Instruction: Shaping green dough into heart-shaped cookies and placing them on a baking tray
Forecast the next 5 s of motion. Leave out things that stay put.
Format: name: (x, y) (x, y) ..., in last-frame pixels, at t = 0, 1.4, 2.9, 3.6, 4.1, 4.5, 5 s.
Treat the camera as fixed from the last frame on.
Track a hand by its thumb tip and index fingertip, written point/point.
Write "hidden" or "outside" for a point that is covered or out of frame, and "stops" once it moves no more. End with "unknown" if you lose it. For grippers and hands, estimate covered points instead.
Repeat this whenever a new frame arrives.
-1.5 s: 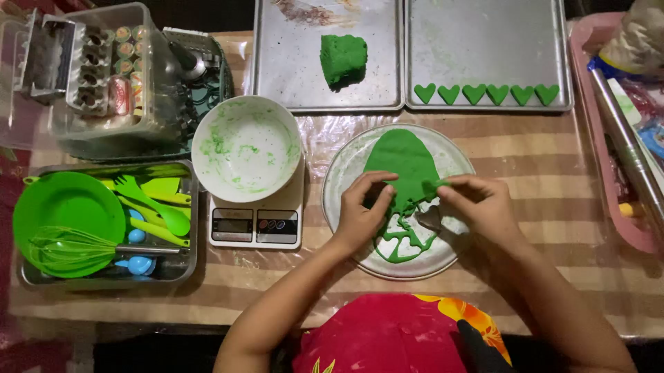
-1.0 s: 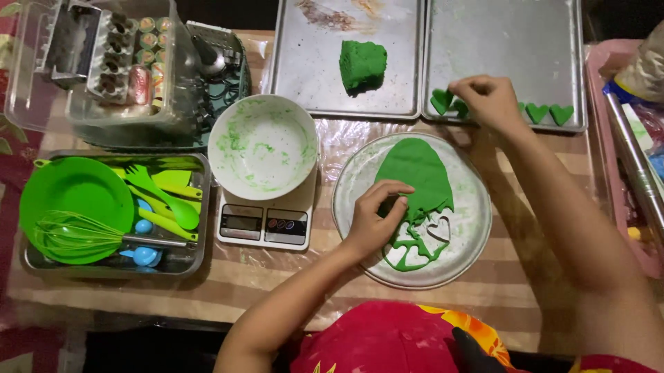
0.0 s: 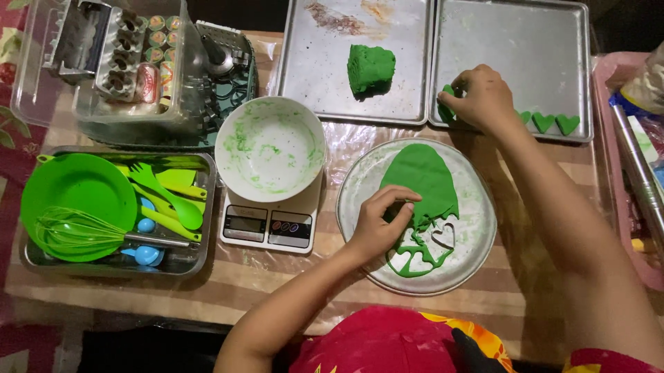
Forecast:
right hand: (440, 94)/(453, 90) (447, 84)/(454, 77) (440, 91)/(449, 87) (441, 92)/(450, 89) (441, 91)/(451, 91) (466, 70)/(459, 74) (448, 75)/(450, 75)

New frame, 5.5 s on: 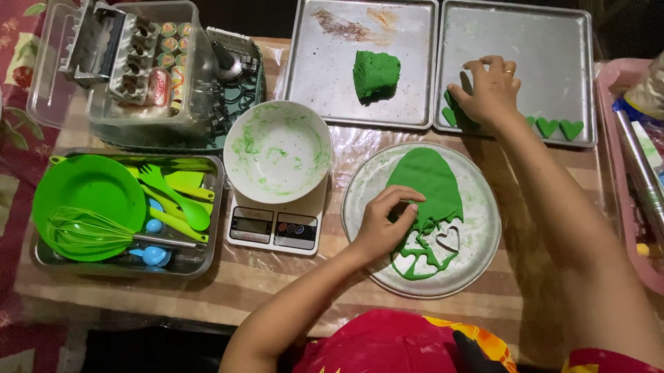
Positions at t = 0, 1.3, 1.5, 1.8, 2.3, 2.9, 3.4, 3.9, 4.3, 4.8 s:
metal heart-shaped cookie cutter: (448, 239) (448, 239) (448, 239) (448, 239) (448, 239) (448, 239) (448, 239) (448, 239) (484, 223) (410, 218)
left hand: (414, 205)/(422, 200) (415, 205)/(423, 201) (409, 201)/(418, 196) (407, 203)/(410, 180) (435, 238)/(438, 199) (436, 235)/(433, 192) (416, 210)/(423, 180) (441, 234)/(438, 213) (454, 251)/(445, 245) (394, 189)/(407, 179)
right hand: (450, 86)/(465, 67) (479, 88)/(487, 74) (469, 142)/(480, 118) (464, 230)/(474, 185) (444, 225)/(461, 183) (440, 229)/(459, 183) (474, 253)/(467, 198) (448, 252)/(457, 229) (481, 237)/(494, 214) (415, 226)/(419, 204)

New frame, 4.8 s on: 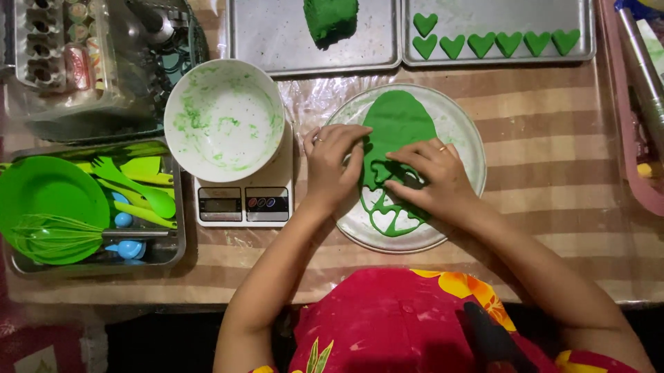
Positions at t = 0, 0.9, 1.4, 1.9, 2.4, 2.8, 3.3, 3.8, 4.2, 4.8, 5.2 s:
metal heart-shaped cookie cutter: (383, 173) (377, 165) (370, 173) stops
left hand: (360, 145)/(371, 131) (361, 171)/(366, 158) (355, 173)/(354, 163) (353, 173)/(355, 165) (353, 171)/(354, 158) (358, 176)/(356, 157) (366, 192)/(351, 149) (365, 196)/(350, 149) (364, 185)/(354, 154) (351, 171)/(346, 146) (362, 182)/(356, 157)
right hand: (387, 182)/(388, 157) (396, 176)/(394, 169) (374, 184)/(372, 161) (377, 173)/(371, 164) (377, 173)/(372, 164) (377, 173)/(371, 163) (377, 173)/(371, 164) (377, 172)/(369, 163) (377, 172)/(368, 164) (386, 163)/(379, 145) (378, 167)/(376, 157)

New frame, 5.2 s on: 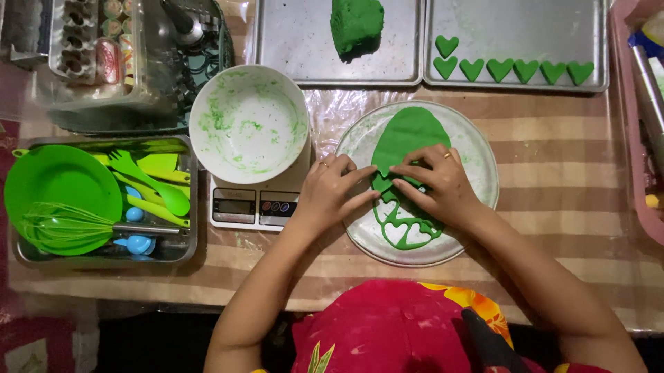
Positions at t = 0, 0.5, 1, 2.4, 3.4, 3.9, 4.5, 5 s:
left hand: (377, 193)/(373, 169) (378, 195)/(374, 173) (380, 193)/(373, 173) (369, 180)/(372, 164) (371, 183)/(372, 174) (373, 185)/(372, 174) (374, 188)/(366, 186) (377, 191)/(375, 174)
right hand: (395, 180)/(393, 170) (394, 184)/(392, 177) (392, 184)/(391, 178) (378, 193)/(376, 175) (394, 176)/(390, 168) (393, 177)/(387, 152) (382, 190)/(382, 177) (385, 181)/(388, 183)

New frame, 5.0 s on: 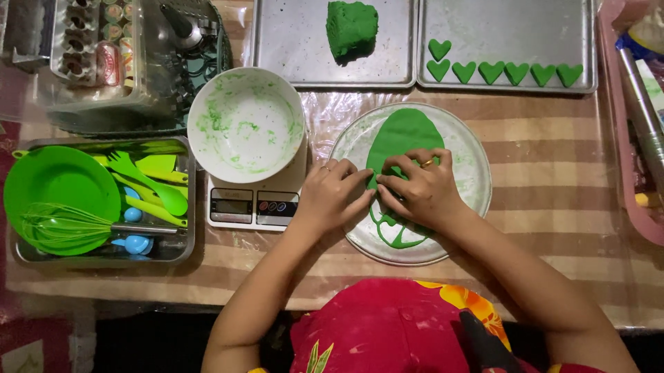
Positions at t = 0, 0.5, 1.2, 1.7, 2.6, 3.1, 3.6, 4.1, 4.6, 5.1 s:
left hand: (373, 190)/(370, 173) (372, 192)/(358, 181) (371, 191)/(356, 181) (376, 195)/(356, 178) (374, 194)/(355, 179) (373, 194)/(356, 178) (360, 185)/(353, 169) (359, 181)/(374, 151) stops
right hand: (380, 180)/(383, 182) (377, 185)/(374, 171) (389, 175)/(379, 159) (383, 183)/(375, 153) (384, 184)/(375, 153) (384, 185)/(374, 154) (369, 196)/(366, 173) (366, 191)/(370, 173) stops

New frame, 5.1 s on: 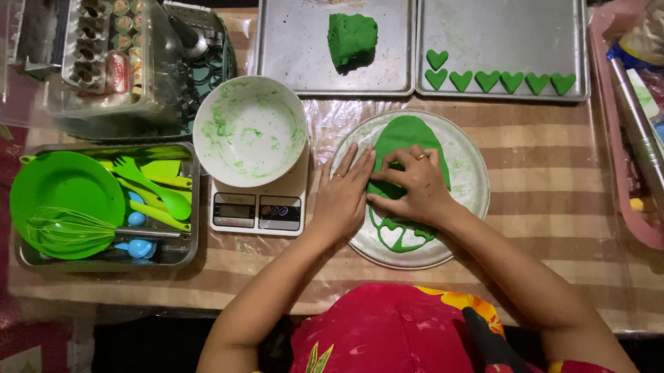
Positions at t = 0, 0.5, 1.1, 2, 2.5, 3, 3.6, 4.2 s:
left hand: (361, 190)/(376, 154) (361, 189)/(375, 153) (362, 190)/(376, 154) (359, 190)/(368, 182) (359, 184)/(368, 182) (360, 184)/(370, 181) (364, 184)/(370, 165) (363, 177)/(362, 161)
right hand: (369, 195)/(374, 181) (368, 193)/(374, 182) (370, 196)/(376, 178) (372, 198)/(379, 176) (372, 199)/(378, 176) (371, 194)/(380, 176) (374, 200)/(379, 175) (379, 206)/(385, 177)

